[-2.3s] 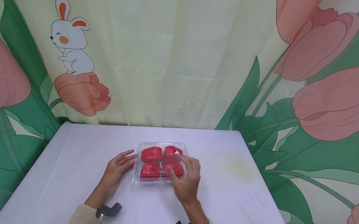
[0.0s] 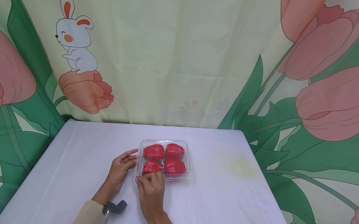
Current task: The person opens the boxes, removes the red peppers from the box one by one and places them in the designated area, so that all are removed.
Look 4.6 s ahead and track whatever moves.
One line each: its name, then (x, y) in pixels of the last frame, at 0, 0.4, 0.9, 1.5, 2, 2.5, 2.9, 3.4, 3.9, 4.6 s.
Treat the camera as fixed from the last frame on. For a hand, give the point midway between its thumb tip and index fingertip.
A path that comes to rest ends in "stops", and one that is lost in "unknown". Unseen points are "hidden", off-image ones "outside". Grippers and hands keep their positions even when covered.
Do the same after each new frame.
clear plastic clamshell box lid: (164, 157) (164, 156) (164, 154) (165, 153) (166, 151) (165, 149) (166, 148) (166, 146) (166, 145) (169, 141)
right hand: (137, 178) (137, 176) (138, 172) (141, 168) (142, 162) (143, 157) (144, 155) (145, 151) (145, 148) (142, 142)

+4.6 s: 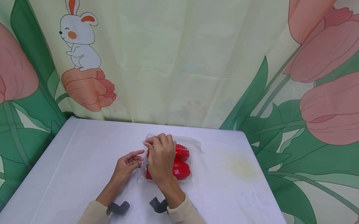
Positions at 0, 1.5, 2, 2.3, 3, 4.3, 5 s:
clear plastic clamshell box lid: (173, 141) (171, 131) (171, 129) (171, 127) (170, 126) (171, 122) (171, 120)
right hand: (145, 142) (169, 122) (178, 119) (184, 117) (195, 116) (199, 118) (194, 125)

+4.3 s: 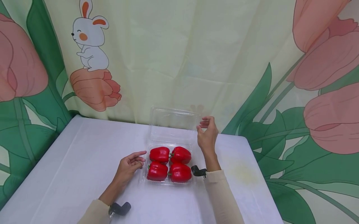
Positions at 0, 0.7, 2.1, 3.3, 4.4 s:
right hand: (202, 121) (197, 128) (195, 138) (183, 151) (179, 154)

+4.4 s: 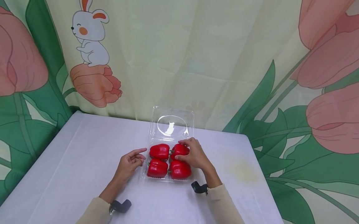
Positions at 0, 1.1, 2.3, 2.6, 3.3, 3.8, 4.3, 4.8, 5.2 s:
red bell pepper: (181, 152) (182, 149) (195, 142) (200, 142) (206, 147) (208, 151) (208, 154) stops
right hand: (180, 152) (181, 147) (195, 141) (200, 141) (207, 144) (208, 148) stops

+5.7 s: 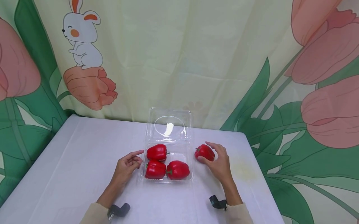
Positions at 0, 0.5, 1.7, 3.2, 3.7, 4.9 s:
red bell pepper: (178, 170) (178, 170) (178, 170) (180, 166) (183, 165) (194, 164)
right hand: (205, 151) (198, 158) (177, 169) (179, 166) (183, 165) (196, 163)

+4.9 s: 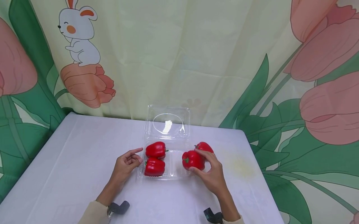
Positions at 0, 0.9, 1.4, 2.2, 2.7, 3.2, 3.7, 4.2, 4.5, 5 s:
red bell pepper: (193, 161) (202, 163) (206, 165) stops
right hand: (194, 160) (204, 161) (208, 163) (207, 166) (209, 164) (207, 160) (201, 161) (190, 162) (184, 162) (173, 162)

